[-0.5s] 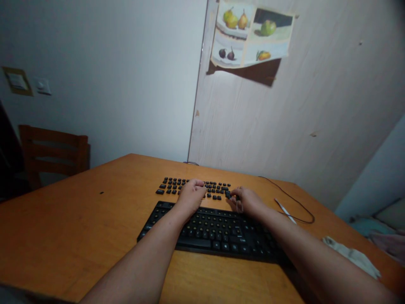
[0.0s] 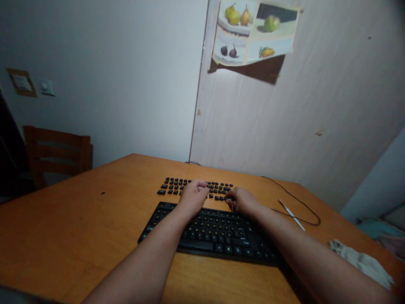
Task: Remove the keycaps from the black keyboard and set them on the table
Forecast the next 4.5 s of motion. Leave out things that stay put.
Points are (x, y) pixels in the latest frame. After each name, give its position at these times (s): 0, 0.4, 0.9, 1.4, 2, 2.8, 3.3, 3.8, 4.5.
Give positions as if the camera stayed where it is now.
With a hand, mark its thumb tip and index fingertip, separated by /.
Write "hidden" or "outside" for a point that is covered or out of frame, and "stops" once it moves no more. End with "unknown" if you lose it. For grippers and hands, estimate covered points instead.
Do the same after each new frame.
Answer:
wire keycap puller with black handle: (233, 199) (239, 201) (251, 205) (239, 217) (247, 213) (258, 200) (250, 223) (250, 215) (251, 205)
left hand: (209, 190)/(208, 186) (209, 191)/(209, 187) (212, 194)/(212, 191) (214, 195)/(214, 194) (220, 210)/(221, 211) (222, 212)/(222, 213) (222, 212)/(222, 212) (224, 212)/(225, 211) (236, 212)/(237, 208)
right hand: (229, 201)/(229, 200) (242, 187)/(238, 191) (242, 213)/(241, 219) (233, 229)/(239, 237) (237, 223)/(241, 223) (248, 203)/(249, 214) (245, 237)/(243, 235) (243, 226)/(245, 228) (239, 208)/(241, 212)

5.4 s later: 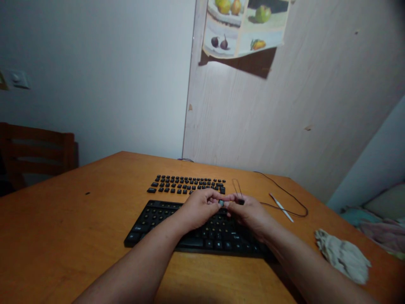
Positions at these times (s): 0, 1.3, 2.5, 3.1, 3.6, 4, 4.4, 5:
wire keycap puller with black handle: (240, 201) (238, 192) (233, 191) (271, 177) (278, 182) (279, 181) (277, 186) (274, 187)
black keycap: (221, 203) (228, 198) (224, 195) stops
left hand: (222, 206)/(225, 202) (201, 186)/(200, 182) (200, 186)/(200, 182) (196, 181)/(195, 178) (187, 176)/(185, 175) (181, 175)/(179, 174) (178, 174)/(176, 174) (176, 173)/(175, 173)
right hand: (224, 202)/(226, 203) (232, 199)/(232, 198) (227, 195)/(227, 195) (256, 177)/(253, 182) (270, 179)/(264, 186) (272, 181)/(267, 187) (269, 183)/(266, 189) (265, 184)/(264, 192)

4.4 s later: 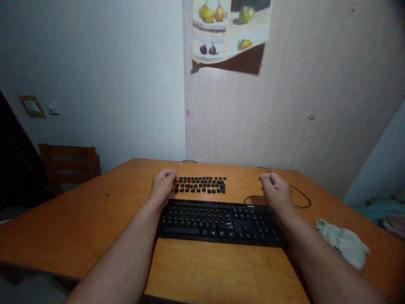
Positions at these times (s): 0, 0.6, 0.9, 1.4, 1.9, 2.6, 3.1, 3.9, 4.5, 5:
wire keycap puller with black handle: (271, 179) (268, 180) (265, 182) (262, 183) (263, 183) (265, 182) (265, 183) (265, 184) (261, 184) (244, 186)
left hand: (178, 175)/(177, 174) (177, 174)/(176, 174) (176, 173)/(176, 173) (176, 172)/(175, 172) (175, 172)/(175, 172) (175, 171)/(175, 171) (173, 170)/(172, 169) (140, 166)/(139, 167) (162, 192)/(162, 191) (163, 201)/(166, 201)
right hand: (262, 176)/(261, 183) (259, 178)/(259, 185) (257, 180)/(257, 187) (253, 182)/(254, 188) (254, 179)/(255, 188) (255, 177)/(255, 187) unknown

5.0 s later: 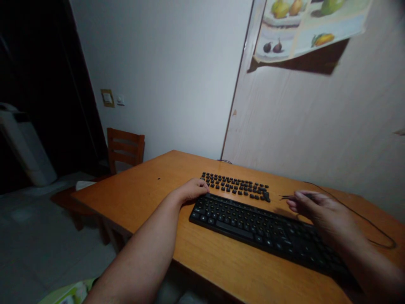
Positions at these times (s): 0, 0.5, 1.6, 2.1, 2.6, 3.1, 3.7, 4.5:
wire keycap puller with black handle: (305, 198) (243, 192) (212, 202) (215, 201) (231, 191) (233, 191) (245, 187) (245, 186)
black keycap: hidden hidden hidden (203, 212) (211, 193) (213, 187) (200, 186) (199, 188)
left hand: (207, 194)/(209, 194) (209, 193)/(209, 194) (209, 193)/(210, 195) (210, 193)/(210, 196) (213, 184)/(213, 188) (211, 188)/(212, 185) (199, 185)/(197, 185) (196, 187)/(196, 188)
right hand: (295, 194)/(293, 194) (229, 194)/(231, 193) (202, 209)/(202, 209) (206, 202)/(208, 204) (220, 191)/(220, 193) (224, 188)/(224, 189) (235, 182)/(232, 190) (240, 180)/(232, 188)

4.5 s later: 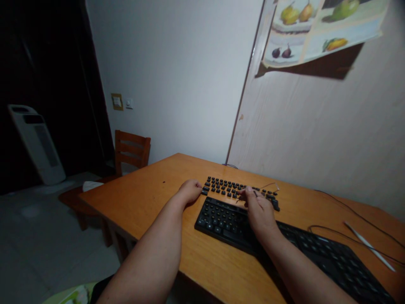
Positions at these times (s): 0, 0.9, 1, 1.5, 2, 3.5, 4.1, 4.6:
wire keycap puller with black handle: (254, 193) (251, 194) (250, 194) (249, 195) (230, 205) (236, 201) (240, 198) (217, 209)
left hand: (201, 192)/(201, 192) (201, 194)/(203, 193) (201, 194)/(203, 193) (202, 191)/(204, 191) (205, 187)/(207, 188) (219, 198)/(219, 199) (218, 195)/(220, 194) (218, 194)/(220, 193)
right hand: (249, 187)/(240, 195) (243, 190)/(240, 197) (242, 190)/(239, 197) (240, 191)/(237, 195) (220, 209)/(220, 212) (226, 201)/(225, 211) (234, 198)/(229, 202) (212, 218)/(212, 217)

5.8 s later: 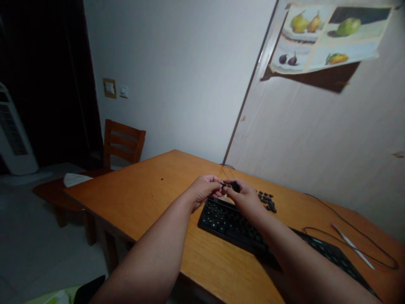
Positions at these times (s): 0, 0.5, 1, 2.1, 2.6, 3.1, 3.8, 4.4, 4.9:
wire keycap puller with black handle: (235, 186) (231, 183) (223, 190) (243, 198) (238, 210) (226, 213) (237, 209) stops
black keycap: (223, 186) (224, 188) (216, 195) hidden hidden hidden hidden hidden hidden
left hand: (222, 189)/(223, 185) (217, 184)/(216, 179) (203, 176)/(204, 176) (217, 190)/(220, 190) (220, 194)/(222, 194) (221, 197)/(224, 198) (221, 198)/(225, 201) stops
right hand: (225, 188)/(224, 183) (224, 188)/(223, 188) (217, 196)/(219, 196) (231, 205)/(232, 206) (230, 217)/(228, 216) (221, 218)/(221, 223) (224, 211)/(228, 219) (226, 213)/(229, 218) (228, 215)/(229, 219)

